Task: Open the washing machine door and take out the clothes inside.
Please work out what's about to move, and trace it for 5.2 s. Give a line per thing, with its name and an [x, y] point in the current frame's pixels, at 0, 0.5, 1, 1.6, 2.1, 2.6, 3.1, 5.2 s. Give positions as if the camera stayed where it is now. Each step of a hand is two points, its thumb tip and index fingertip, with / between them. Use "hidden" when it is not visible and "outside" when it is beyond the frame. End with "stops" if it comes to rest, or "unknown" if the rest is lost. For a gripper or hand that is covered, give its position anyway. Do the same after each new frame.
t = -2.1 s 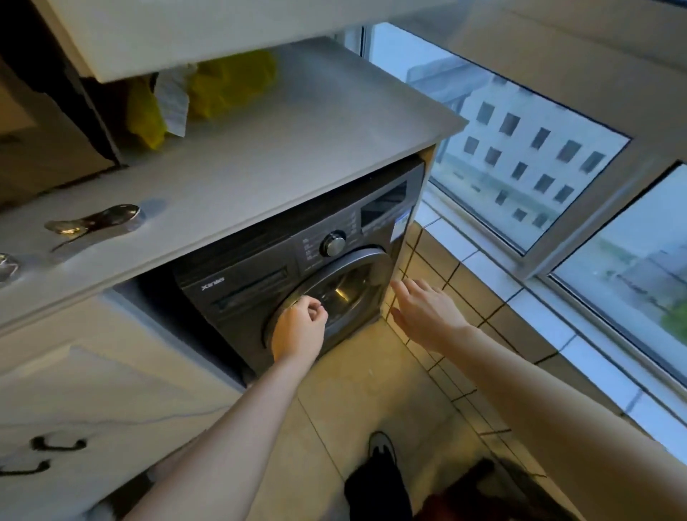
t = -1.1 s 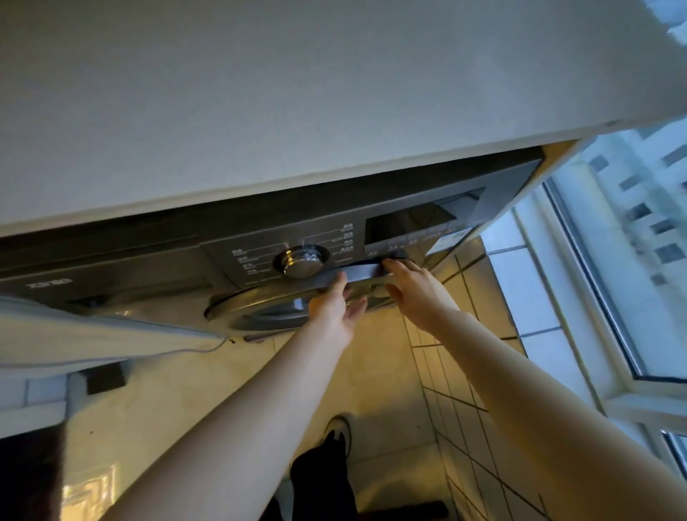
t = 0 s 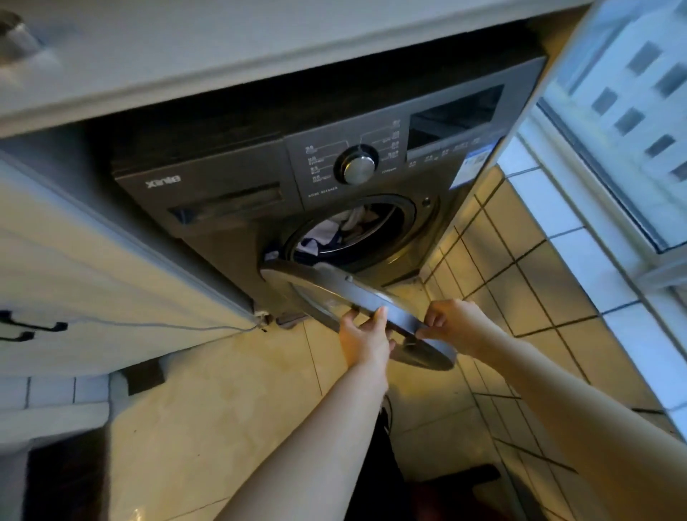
round washing machine door: [349, 312] [317, 356] [278, 371] [260, 375] [239, 312] stops
left hand: [383, 310]/[362, 307] [301, 390]/[285, 377] [220, 421]/[214, 406] [209, 391]/[201, 358] [324, 322]/[322, 298] [330, 271]/[315, 249] [312, 244]/[299, 231] [329, 223]/[316, 216]
right hand: [417, 334]/[426, 329] [314, 441]/[336, 381] [232, 463]/[261, 410] [283, 426]/[294, 382] [365, 326]/[367, 297] [358, 268]/[362, 250] [337, 243]/[341, 228] [337, 221]/[336, 214]

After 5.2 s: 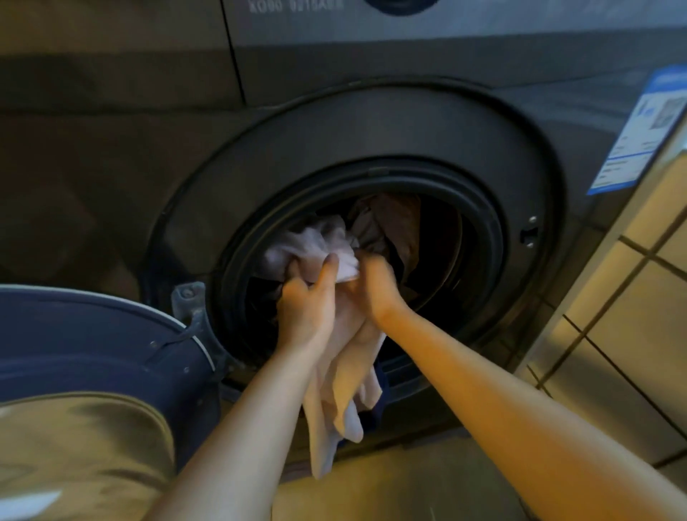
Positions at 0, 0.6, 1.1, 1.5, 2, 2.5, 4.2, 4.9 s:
pale pink garment with navy trim: [343, 295] [350, 323] [344, 311] [354, 333] [348, 343] [354, 352] [347, 356] [334, 371]
left hand: [331, 254]/[311, 252] [322, 320]/[302, 300] [345, 316]/[313, 325] [347, 343]/[335, 337] [328, 345]/[311, 338] [324, 347]/[311, 337] [376, 384]/[376, 376] unknown
right hand: [349, 270]/[349, 261] [383, 303]/[394, 278] [351, 321]/[336, 306] [356, 360]/[370, 323] [395, 354]/[392, 347] [432, 356]/[424, 342] [357, 409]/[345, 350] [337, 343]/[290, 316]

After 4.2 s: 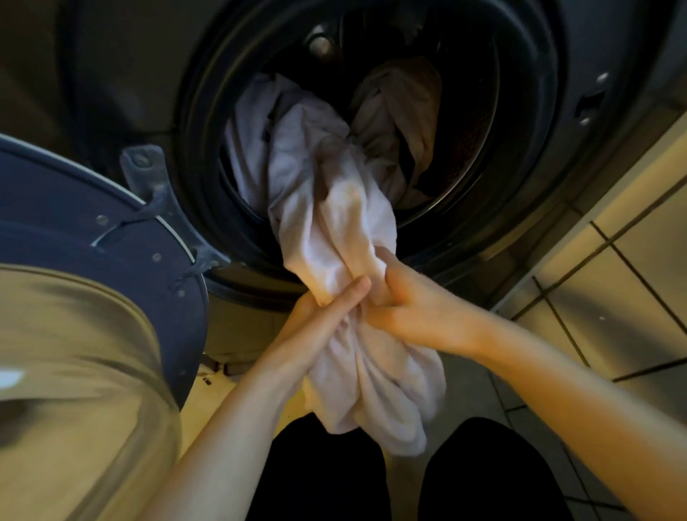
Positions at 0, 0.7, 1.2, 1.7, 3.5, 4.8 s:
pale pink garment with navy trim: [343, 247] [331, 268] [339, 244] [360, 266] [355, 393] [233, 420]
right hand: [353, 306]/[343, 246] [334, 241]/[280, 206] unknown

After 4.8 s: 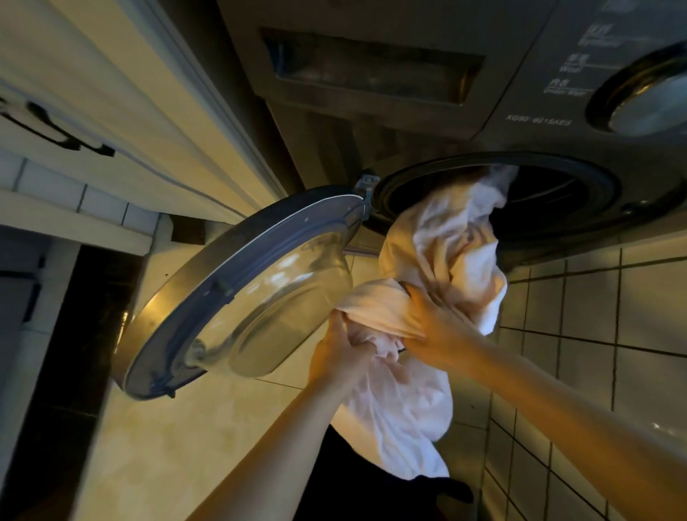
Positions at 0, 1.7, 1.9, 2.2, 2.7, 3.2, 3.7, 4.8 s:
pale pink garment with navy trim: [403, 312] [389, 311] [394, 312] [398, 312] [424, 303] [403, 289] [390, 284] [388, 309]
left hand: [371, 344]/[351, 308] [359, 322]/[329, 316] [362, 320]/[332, 311] [366, 319]/[330, 307] [387, 313]/[346, 306] [362, 321]/[345, 317] [384, 283]/[360, 284] [354, 298]/[337, 322]
right hand: [400, 333]/[401, 278] [447, 340]/[407, 293] [447, 331]/[412, 285] unknown

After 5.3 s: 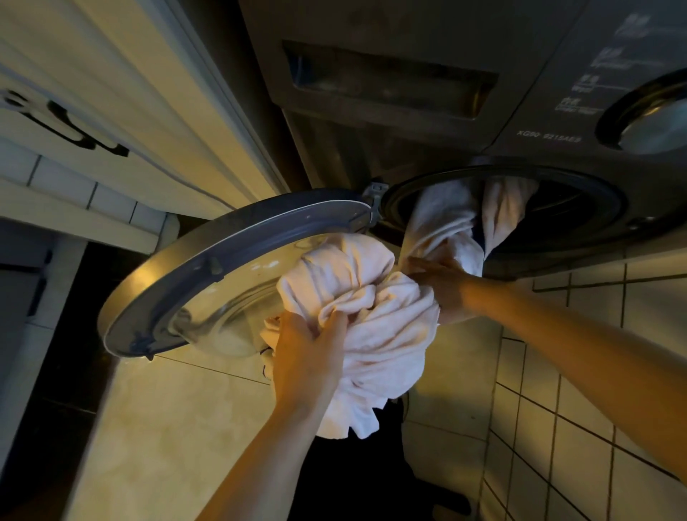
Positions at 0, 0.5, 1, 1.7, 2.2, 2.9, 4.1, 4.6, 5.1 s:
pale pink garment with navy trim: [376, 317] [409, 310] [415, 324] [399, 318] [390, 323] [404, 332] [386, 332] [358, 336] [357, 338]
left hand: [336, 308]/[319, 328] [351, 300]/[327, 314] [353, 308]/[329, 315] [386, 292]/[373, 310] [404, 307]/[355, 303] [376, 317]/[374, 327] [356, 341]/[347, 325] [337, 352]/[322, 341] [314, 363]/[304, 350]

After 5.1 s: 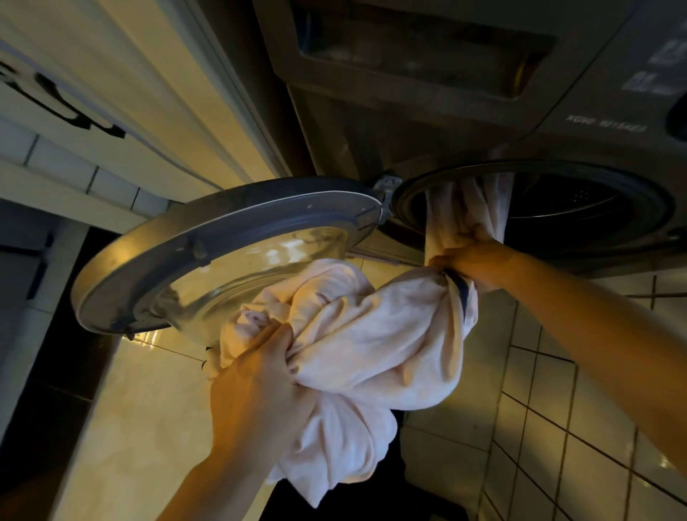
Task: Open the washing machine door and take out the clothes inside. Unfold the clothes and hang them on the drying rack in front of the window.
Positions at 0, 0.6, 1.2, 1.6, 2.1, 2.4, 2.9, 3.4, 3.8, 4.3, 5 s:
pale pink garment with navy trim: [360, 344] [376, 361] [206, 418] outside hidden hidden hidden hidden hidden hidden hidden
left hand: [312, 372]/[301, 358] [303, 371]/[306, 319] [87, 403]/[127, 326] unknown
right hand: [453, 290]/[439, 277] [480, 330]/[446, 287] [494, 446]/[441, 392] unknown

